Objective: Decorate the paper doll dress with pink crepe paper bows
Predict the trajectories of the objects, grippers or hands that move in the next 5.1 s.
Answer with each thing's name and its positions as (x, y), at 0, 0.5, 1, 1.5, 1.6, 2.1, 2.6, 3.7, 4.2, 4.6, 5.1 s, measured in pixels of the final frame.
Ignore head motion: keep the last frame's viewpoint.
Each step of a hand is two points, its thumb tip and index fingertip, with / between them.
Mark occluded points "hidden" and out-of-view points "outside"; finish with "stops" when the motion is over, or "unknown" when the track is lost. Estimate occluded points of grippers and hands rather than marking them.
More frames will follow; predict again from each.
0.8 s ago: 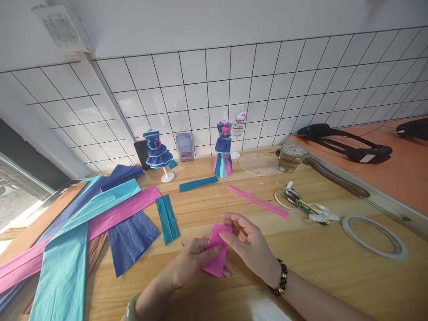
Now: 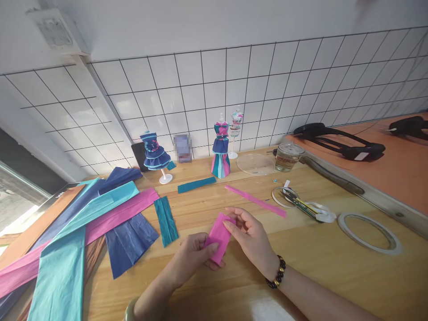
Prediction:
wide folded piece of pink crepe paper: (219, 238) (219, 239) (219, 239) (220, 239) (220, 240) (220, 239) (217, 249) (217, 240) (219, 239) (215, 231) (204, 236)
left hand: (221, 244)/(220, 253) (220, 246)/(221, 251) (223, 250)/(222, 258) (227, 266)/(224, 268) (227, 266)/(224, 269) (224, 261)/(225, 267) (222, 253)/(227, 254) (208, 229)/(218, 243) (217, 241)/(221, 245) (216, 238)/(215, 239) (207, 228)/(207, 227)
right hand: (226, 221)/(226, 211) (226, 221)/(226, 212) (226, 221)/(225, 212) (227, 219)/(227, 210) (227, 219)/(227, 211) (228, 217)/(228, 209) (221, 228)/(219, 219) (220, 226)/(220, 237) (219, 227)/(217, 235) (217, 235)/(221, 207) (217, 246)/(213, 250)

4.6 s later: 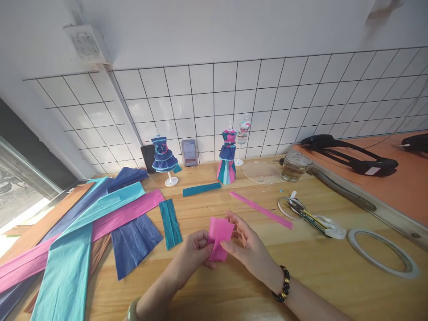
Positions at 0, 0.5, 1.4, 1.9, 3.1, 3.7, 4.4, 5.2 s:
wide folded piece of pink crepe paper: (220, 237) (209, 241) (203, 241) (202, 235) (207, 236) (208, 237) (210, 240) (214, 237)
left hand: (221, 245)/(220, 246) (212, 234)/(213, 233) (201, 224)/(205, 227) (215, 241)/(216, 247) (219, 247)/(222, 254) (219, 247)/(222, 253) (221, 251)/(226, 249) (225, 253)/(227, 255)
right hand: (223, 242)/(227, 214) (222, 254)/(219, 257) (215, 272)/(203, 271) (217, 256)/(212, 266) (217, 249)/(227, 270) (217, 248)/(224, 268) (220, 243)/(220, 253) (222, 239)/(224, 252)

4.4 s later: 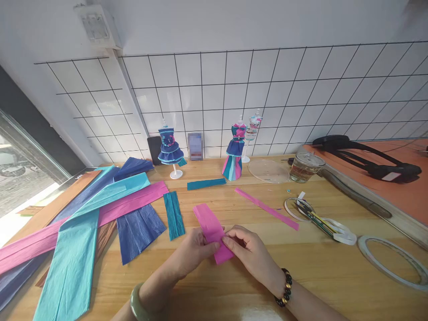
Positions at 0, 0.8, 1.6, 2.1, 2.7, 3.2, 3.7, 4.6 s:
wide folded piece of pink crepe paper: (214, 233) (218, 230) (213, 224) (212, 223) (213, 224) (213, 223) (213, 225) (217, 230)
left hand: (225, 245)/(230, 243) (229, 247)/(230, 249) (221, 233)/(219, 232) (222, 233)/(222, 234) (221, 231)/(219, 232) (221, 231)/(219, 232) (222, 232)/(220, 231) (223, 240)/(227, 231)
right hand: (224, 237)/(224, 246) (226, 233)/(228, 246) (218, 243)/(218, 230) (219, 242)/(227, 265) (224, 235)/(226, 257) (218, 242)/(227, 265) (220, 242)/(221, 259) (234, 236)/(221, 235)

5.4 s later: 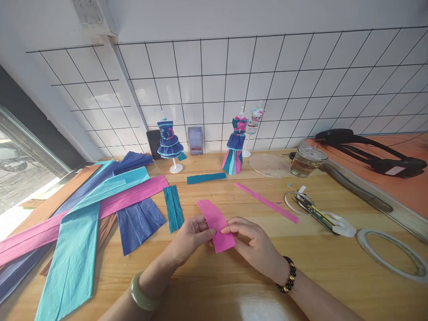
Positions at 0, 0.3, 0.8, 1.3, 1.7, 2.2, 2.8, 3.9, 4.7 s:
wide folded piece of pink crepe paper: (217, 225) (215, 221) (214, 219) (214, 217) (212, 217) (212, 217) (213, 219) (215, 220) (217, 222)
left hand: (219, 231)/(224, 225) (223, 236)/(226, 233) (224, 238)/(230, 237) (223, 239)/(227, 233) (222, 231)/(226, 231) (222, 227)/(222, 235) (221, 229)/(225, 234) (221, 231)/(225, 233) (225, 234)/(228, 232)
right hand: (229, 235)/(220, 237) (227, 236)/(221, 239) (225, 232)/(222, 241) (227, 231)/(227, 241) (225, 232)/(227, 243) (225, 233)/(226, 244) (223, 235)/(217, 223) (225, 234)/(220, 224) (226, 228)/(224, 232)

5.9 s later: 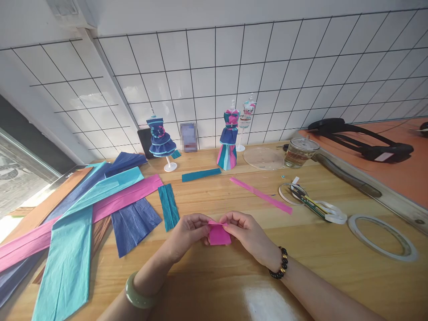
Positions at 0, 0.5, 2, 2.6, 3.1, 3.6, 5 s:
wide folded piece of pink crepe paper: (218, 233) (221, 242) (216, 221) (216, 232) (216, 234) (217, 235) (224, 244)
left hand: (213, 227)/(216, 226) (211, 228)/(214, 227) (214, 226)/(215, 228) (216, 227)/(218, 228) (210, 229)/(215, 228) (216, 231)/(215, 229) (222, 244)/(221, 216)

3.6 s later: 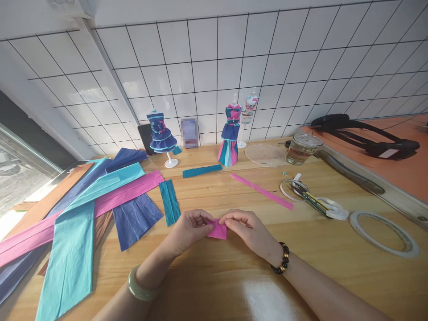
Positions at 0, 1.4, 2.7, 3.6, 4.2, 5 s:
wide folded piece of pink crepe paper: (218, 230) (224, 239) (221, 225) (218, 221) (213, 215) (211, 217)
yellow and black utility knife: (310, 199) (310, 199) (310, 199) (310, 199) (310, 199) (305, 190)
left hand: (216, 226)/(216, 224) (222, 238)/(221, 211) (218, 224)/(217, 210) (221, 223)/(219, 230) (215, 216)/(213, 221) (215, 219)/(211, 224)
right hand: (227, 220)/(220, 227) (221, 225)/(218, 219) (223, 215)/(222, 223) (221, 215)/(214, 224) (230, 207)/(226, 225) (317, 203)/(305, 197)

